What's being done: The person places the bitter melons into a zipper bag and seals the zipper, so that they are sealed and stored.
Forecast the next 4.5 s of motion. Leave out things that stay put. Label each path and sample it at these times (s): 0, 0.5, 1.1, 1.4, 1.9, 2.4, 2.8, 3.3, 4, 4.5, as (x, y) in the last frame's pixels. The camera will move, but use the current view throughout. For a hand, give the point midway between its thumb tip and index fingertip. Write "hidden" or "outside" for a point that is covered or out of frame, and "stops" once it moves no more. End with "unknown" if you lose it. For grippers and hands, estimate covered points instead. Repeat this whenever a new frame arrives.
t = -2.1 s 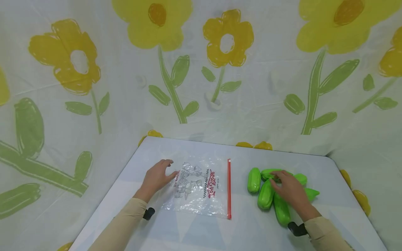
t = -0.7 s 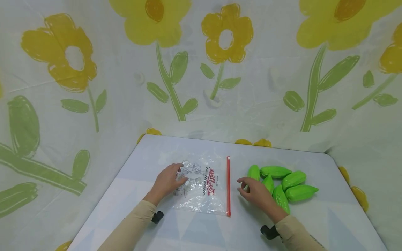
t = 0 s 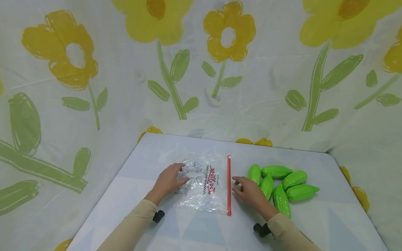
left hand: (185, 173) (189, 174) (189, 175) (191, 175) (202, 176) (219, 178) (223, 177) (225, 176) (224, 179) (224, 179)

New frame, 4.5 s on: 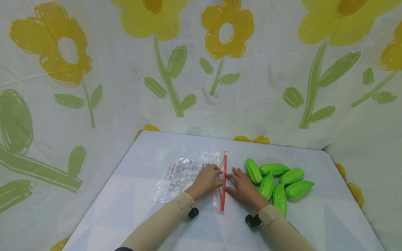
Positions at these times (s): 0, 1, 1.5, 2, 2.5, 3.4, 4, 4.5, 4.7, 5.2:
left hand: (222, 177) (220, 175) (215, 164) (214, 163) (214, 165) (210, 166) (214, 173) (213, 166) (212, 163) (211, 170)

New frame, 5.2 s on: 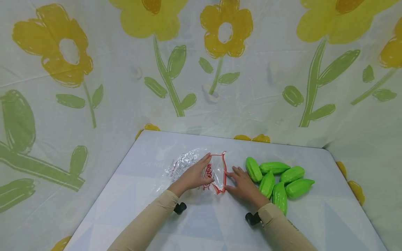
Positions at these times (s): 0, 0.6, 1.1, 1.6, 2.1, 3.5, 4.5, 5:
green bitter melon: (253, 169) (253, 169) (253, 169) (253, 169) (253, 169) (253, 169) (252, 170) (244, 177)

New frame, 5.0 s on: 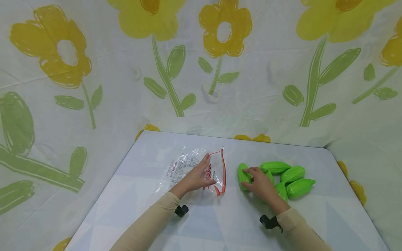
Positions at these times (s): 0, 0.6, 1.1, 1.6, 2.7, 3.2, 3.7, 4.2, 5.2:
green bitter melon: (244, 177) (243, 178) (243, 178) (243, 177) (228, 172) (225, 171) (223, 174) (221, 176) (216, 175)
right hand: (241, 178) (240, 179) (239, 179) (239, 178) (225, 176) (222, 177) (220, 177) (221, 176) (216, 176)

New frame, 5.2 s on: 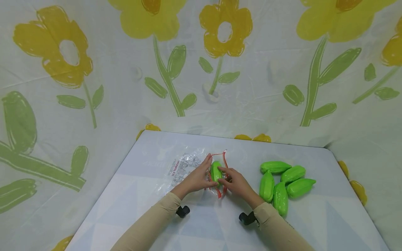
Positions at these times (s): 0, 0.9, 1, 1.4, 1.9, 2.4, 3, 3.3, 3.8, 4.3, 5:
green bitter melon: (266, 187) (266, 187) (266, 187) (266, 187) (266, 187) (266, 187) (267, 189) (265, 189) (256, 185) stops
right hand: (217, 175) (227, 175) (229, 175) (242, 173) (257, 175) (265, 180) (265, 188) (262, 187) (253, 184) (254, 183) (250, 183)

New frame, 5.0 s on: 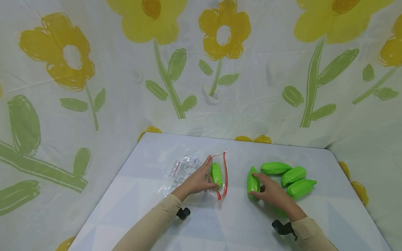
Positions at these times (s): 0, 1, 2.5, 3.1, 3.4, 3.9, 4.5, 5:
green bitter melon: (253, 184) (251, 181) (235, 177) (229, 177) (228, 178) (226, 178) stops
right hand: (251, 183) (249, 180) (233, 179) (227, 180) (225, 180) (223, 178) stops

